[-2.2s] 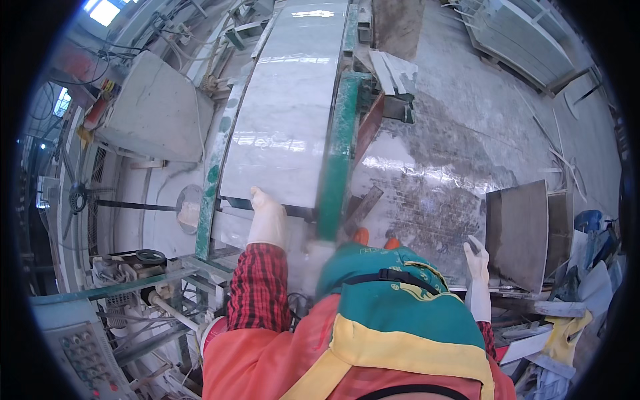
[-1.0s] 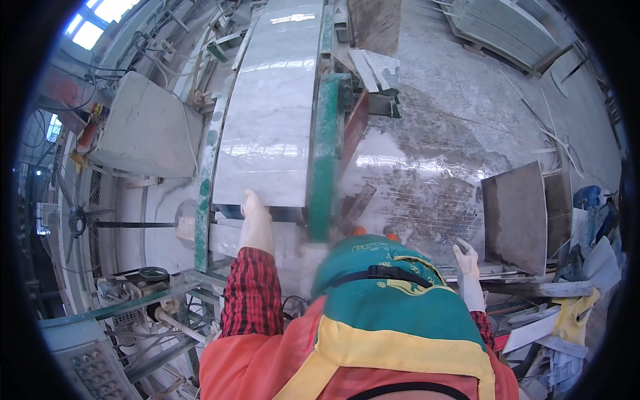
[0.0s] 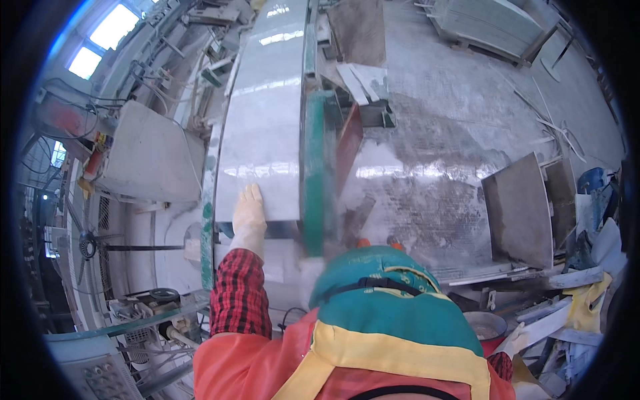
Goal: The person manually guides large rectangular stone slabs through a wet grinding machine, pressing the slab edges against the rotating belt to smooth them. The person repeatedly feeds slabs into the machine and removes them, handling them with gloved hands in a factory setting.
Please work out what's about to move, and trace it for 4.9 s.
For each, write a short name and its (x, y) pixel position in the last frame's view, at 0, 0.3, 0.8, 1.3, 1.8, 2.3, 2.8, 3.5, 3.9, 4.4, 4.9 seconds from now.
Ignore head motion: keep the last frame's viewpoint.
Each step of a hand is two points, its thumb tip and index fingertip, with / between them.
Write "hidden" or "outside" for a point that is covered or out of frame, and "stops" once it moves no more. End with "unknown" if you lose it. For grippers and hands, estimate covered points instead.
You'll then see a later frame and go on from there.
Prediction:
white rectangular stone slab: (257, 205) (257, 204) (261, 202) (261, 202) (262, 198) (263, 196) (265, 194) (264, 192) (266, 191) (264, 190) (262, 185)
white rectangular stone slab: (542, 325) hidden hidden hidden hidden hidden hidden hidden hidden (536, 262) (350, 174)
left hand: (257, 213)/(255, 187) (253, 212)/(252, 188) (261, 216)/(256, 184) (261, 215)/(256, 183) (264, 216)/(257, 181) (264, 211)/(258, 178) (265, 207)/(258, 177) (264, 205)/(257, 175) (265, 204)/(257, 173) (269, 202)/(261, 171) (357, 177)/(360, 168)
right hand: (522, 327)/(523, 335) (514, 319)/(519, 320) (510, 319)/(518, 322) (508, 321)/(517, 326) (506, 321)/(516, 329) (505, 326)/(514, 336) (503, 328)/(512, 340) (503, 330)/(516, 338) (514, 329)/(526, 333) (504, 285)/(518, 278) (391, 228)/(391, 186)

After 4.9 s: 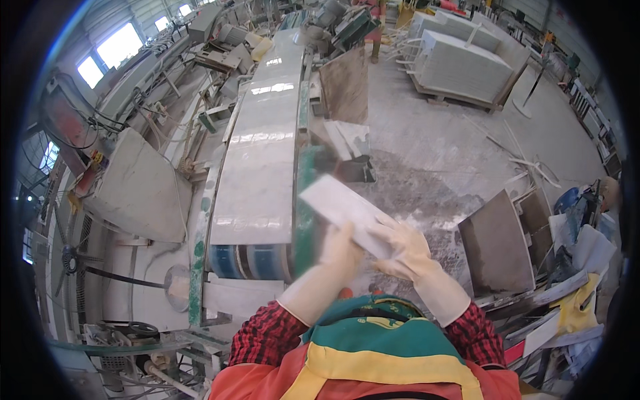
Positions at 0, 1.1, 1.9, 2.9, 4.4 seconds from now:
white rectangular stone slab: (348, 215) (251, 258) (252, 254) (252, 251) (247, 245)
left hand: (348, 221)/(350, 213) (238, 260)/(250, 261) (239, 255)/(248, 257) stops
right hand: (380, 264)/(379, 227) (442, 283)/(447, 273) (438, 285)/(443, 274) (431, 282)/(435, 271) (494, 323)/(501, 317)

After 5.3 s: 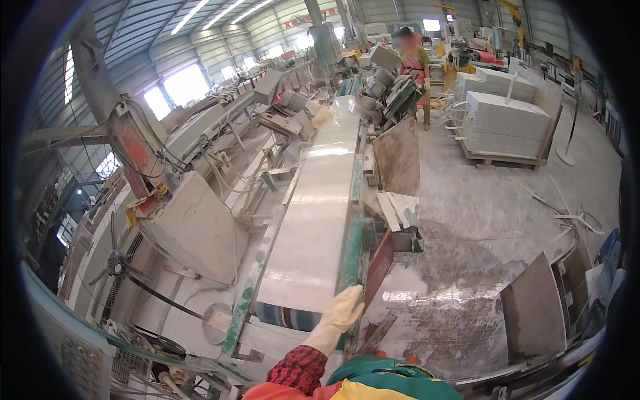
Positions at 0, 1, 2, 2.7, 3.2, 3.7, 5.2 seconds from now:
white rectangular stone slab: hidden hidden hidden (361, 296) (292, 315) (293, 310) (298, 303)
left hand: (360, 303)/(356, 287) (364, 317)/(362, 298) (366, 319)/(364, 301) (352, 295)/(365, 289) (277, 315)/(288, 312) (277, 313)/(288, 313) (281, 306)/(290, 305)
right hand: outside outside (517, 397)/(521, 392) (389, 333)/(384, 306) (454, 327)/(459, 312) (466, 343)/(473, 333) (465, 346)/(473, 335)

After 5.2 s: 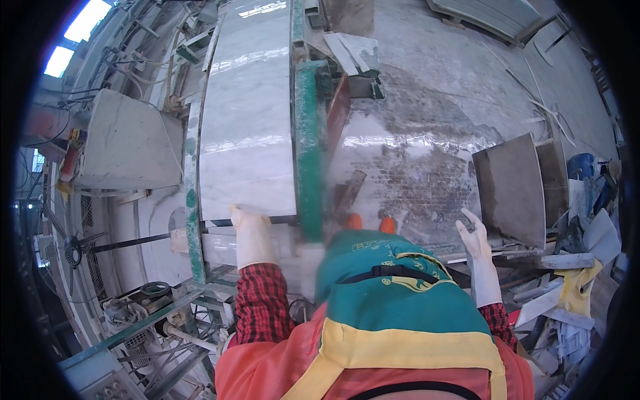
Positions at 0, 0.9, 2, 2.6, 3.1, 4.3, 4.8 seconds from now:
white rectangular stone slab: (249, 201) (244, 196) (242, 186) (240, 181) (248, 187) (240, 186) (242, 209)
white rectangular stone slab: (540, 304) (540, 304) (540, 304) (540, 304) (540, 304) hidden (520, 186)
left hand: (233, 201)/(243, 193) (239, 197)/(242, 200) (247, 198)/(249, 166) (253, 195)/(247, 153) (262, 191)/(256, 155) (275, 158)/(256, 144) (316, 156)/(313, 143)
right hand: (458, 224)/(463, 210) (463, 255)/(469, 245) (507, 307)/(520, 308) (503, 304)/(518, 304) (500, 305)/(516, 304) (537, 311)/(535, 310) (507, 213)/(515, 190)

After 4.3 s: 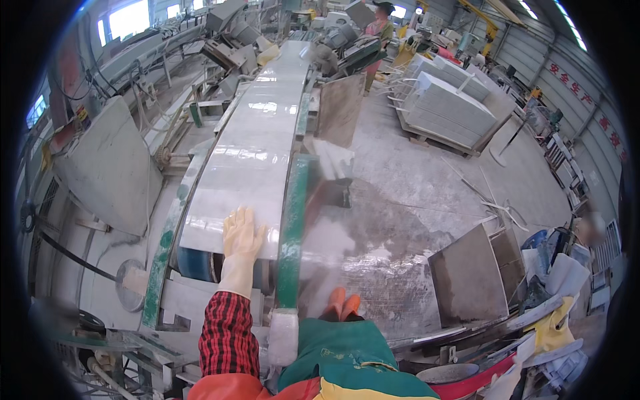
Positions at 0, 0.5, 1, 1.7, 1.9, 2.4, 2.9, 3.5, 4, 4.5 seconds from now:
white rectangular stone slab: (229, 237) (234, 249) (234, 249) hidden hidden hidden hidden hidden hidden hidden
white rectangular stone slab: hidden (476, 247) (247, 270) (221, 264) (221, 261) (222, 258) (219, 256) (230, 258) (231, 252) (229, 252)
left hand: (261, 227)/(248, 210) (305, 227)/(301, 217) (236, 261)/(242, 252) (198, 262)/(211, 260) (200, 258)/(213, 257) (201, 256)/(213, 254) (203, 256)/(203, 259) (219, 276)/(213, 249) (222, 267)/(227, 234) (220, 261)/(230, 233)
right hand: (517, 358)/(513, 361) (469, 272)/(473, 257) (304, 296)/(296, 263) (486, 341)/(494, 334) (495, 355)/(505, 352) (492, 361)/(500, 360) (488, 363)/(497, 361) (483, 365)/(493, 363) (479, 367)/(490, 365) unknown

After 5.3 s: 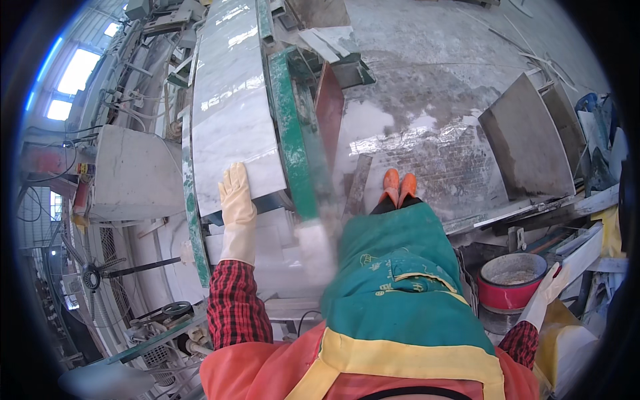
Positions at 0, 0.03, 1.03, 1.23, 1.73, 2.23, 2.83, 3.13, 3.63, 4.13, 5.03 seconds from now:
white rectangular stone slab: (240, 183) (240, 183) (241, 176) (239, 175) (236, 176) (234, 178) (232, 178) (231, 175) stops
left hand: (240, 196)/(240, 165) (240, 196)/(240, 165) (234, 184)/(231, 156) (231, 183)/(230, 156) (235, 183)/(230, 154) (237, 181)/(234, 154) (244, 190)/(232, 155) (258, 185)/(243, 150) (297, 154)/(283, 127) (329, 146)/(323, 134) (331, 149)/(323, 142)
right hand: (558, 265)/(568, 263) (558, 265)/(568, 263) (559, 267)/(569, 268) (557, 267)/(567, 267) (555, 269)/(565, 269) (559, 260)/(566, 263) (550, 260)/(562, 262) (551, 267)/(564, 266) (547, 262)/(562, 265) (542, 262)/(561, 269) (590, 262)/(583, 253)

